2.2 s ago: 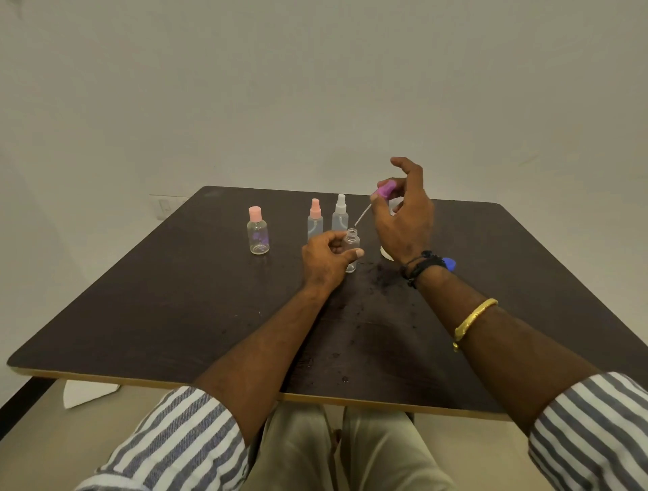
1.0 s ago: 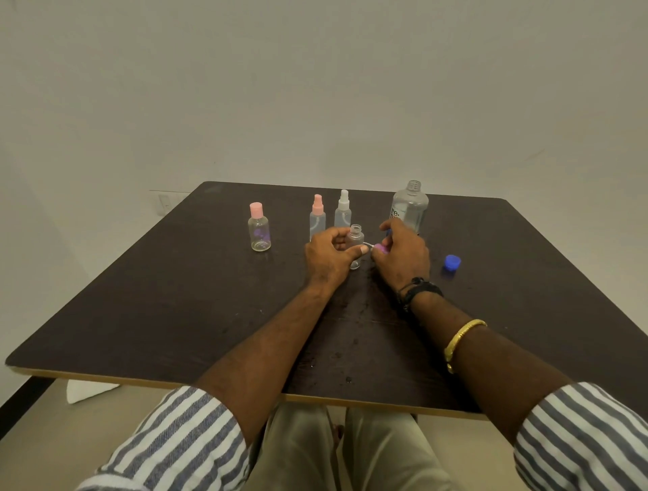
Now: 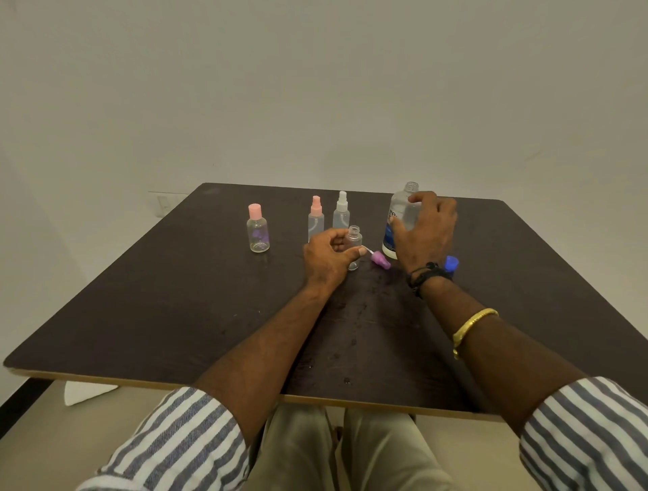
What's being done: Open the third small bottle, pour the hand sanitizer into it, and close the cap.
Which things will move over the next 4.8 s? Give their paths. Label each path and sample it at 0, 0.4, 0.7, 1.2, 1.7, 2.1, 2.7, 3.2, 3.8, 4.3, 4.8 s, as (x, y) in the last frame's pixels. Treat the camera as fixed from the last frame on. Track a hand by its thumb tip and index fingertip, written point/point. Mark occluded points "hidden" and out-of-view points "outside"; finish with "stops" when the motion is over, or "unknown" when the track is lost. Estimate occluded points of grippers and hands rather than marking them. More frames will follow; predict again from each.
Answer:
large clear bottle with blue label: (401, 221) (402, 220) (401, 220) (393, 220) (388, 221) (391, 219) (392, 217) stops
right hand: (394, 216)/(414, 201) (388, 226)/(426, 196) (390, 225)/(423, 196) (389, 236)/(398, 195) (381, 248)/(376, 206) (374, 255)/(374, 206) (390, 237)/(374, 208) (392, 239)/(373, 213) (397, 237)/(376, 213) (412, 232)/(377, 209) (403, 236)/(376, 210)

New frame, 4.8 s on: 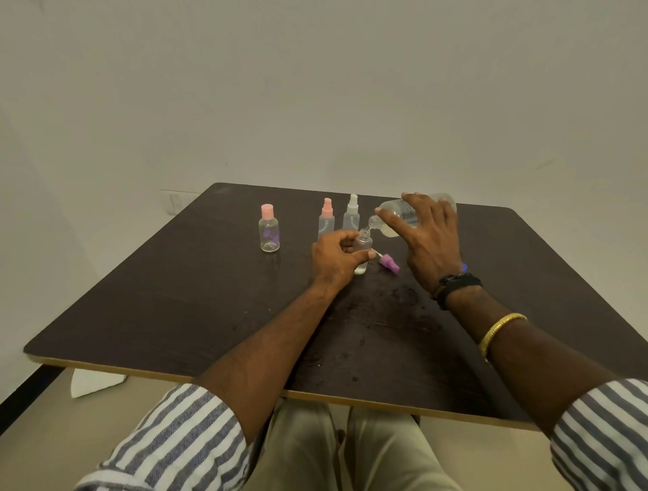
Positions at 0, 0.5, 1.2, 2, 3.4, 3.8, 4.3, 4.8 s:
purple spray cap with tube: (389, 263) (389, 263) (389, 263) (389, 263) (389, 263) (389, 263) (385, 260) (394, 215)
right hand: (413, 240)/(387, 214) (414, 240)/(386, 214) (418, 237)/(387, 213) (417, 238)/(385, 211) (403, 231)/(433, 196) (400, 218)/(430, 197) (380, 255)/(385, 249) (390, 218)/(391, 211)

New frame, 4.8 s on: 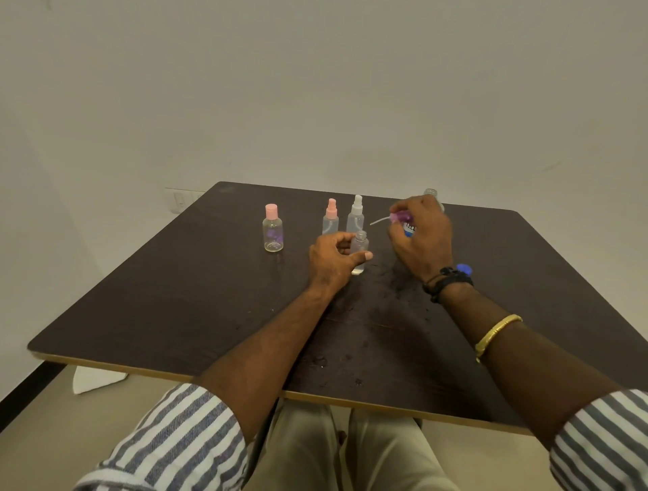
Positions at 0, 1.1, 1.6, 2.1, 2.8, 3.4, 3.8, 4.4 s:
purple spray cap with tube: (400, 217) (365, 219) (364, 225) stops
right hand: (396, 219)/(396, 213) (364, 226)/(361, 210) (360, 230)/(359, 218) (358, 229)/(361, 219) (355, 230)/(364, 196) (357, 235)/(368, 202) (355, 236)/(367, 199) (356, 233)/(373, 193)

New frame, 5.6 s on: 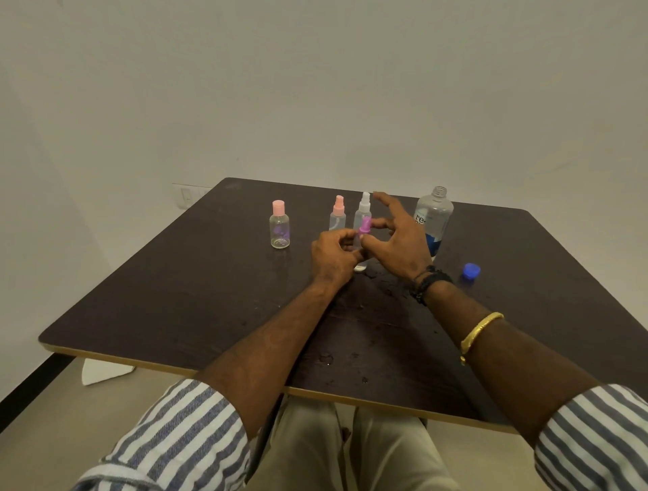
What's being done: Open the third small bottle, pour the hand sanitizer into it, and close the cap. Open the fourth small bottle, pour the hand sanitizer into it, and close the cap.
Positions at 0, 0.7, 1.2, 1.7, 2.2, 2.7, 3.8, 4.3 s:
small clear spray bottle: (361, 252) (316, 233) stops
purple spray cap with tube: (366, 225) (317, 210) stops
small clear bottle with purple print: (279, 231) (279, 231) (279, 231) (279, 231) (274, 227) (277, 228) (343, 247) (364, 251)
pink screw cap: (278, 208) (278, 208) (278, 208) (278, 208) (279, 208) (279, 207) (353, 222) (370, 228)
left hand: (373, 249)/(361, 236) (329, 229)/(311, 219) (325, 233)/(302, 217) (288, 230)/(272, 225) (294, 234)/(268, 218) (290, 230)/(272, 219) (357, 249)/(340, 233) (369, 252)/(358, 237)
right hand: (359, 233)/(376, 192) (354, 234)/(359, 208) (348, 234)/(351, 212) (320, 226)/(316, 218) (309, 232)/(305, 227) (318, 230)/(313, 224) (339, 223)/(357, 219) (367, 230)/(368, 215)

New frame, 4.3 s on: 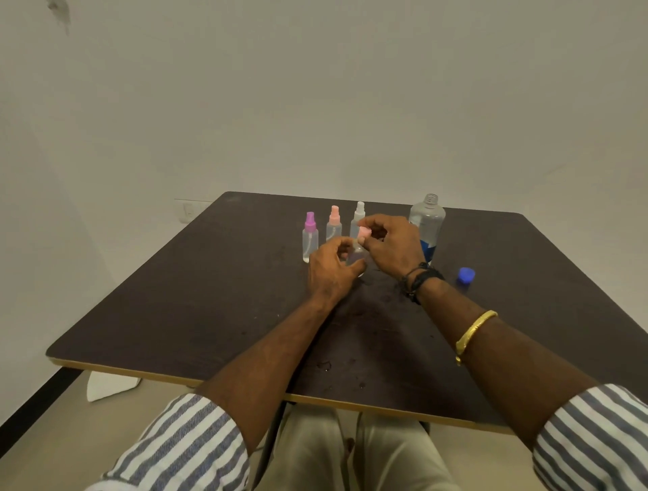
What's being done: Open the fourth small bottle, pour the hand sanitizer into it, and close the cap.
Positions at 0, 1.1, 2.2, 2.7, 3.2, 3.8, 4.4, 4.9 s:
large clear bottle with blue label: (425, 227) (425, 227) (425, 227) (425, 227) (425, 227) (421, 232) (405, 228) (415, 224)
small clear bottle with purple print: (358, 257) (367, 256) stops
pink screw cap: (364, 235) (374, 230) (405, 267) (404, 274) stops
left hand: (365, 259)/(354, 245) (376, 257)/(363, 242) stops
right hand: (362, 237)/(362, 223) (360, 235)/(369, 214) (402, 273)/(398, 258) (395, 278)/(399, 264) (415, 228)/(445, 223) (409, 229)/(436, 205) (404, 245)/(391, 215) (412, 246)/(390, 216)

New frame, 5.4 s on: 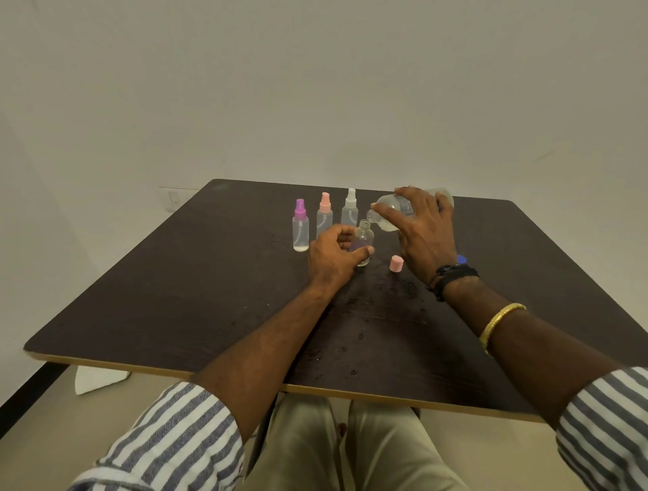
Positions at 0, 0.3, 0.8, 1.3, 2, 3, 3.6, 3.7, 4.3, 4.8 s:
right hand: (407, 245)/(382, 207) (409, 246)/(381, 206) (412, 236)/(382, 205) (415, 227)/(383, 202) (415, 227)/(382, 201) (419, 227)/(383, 201) stops

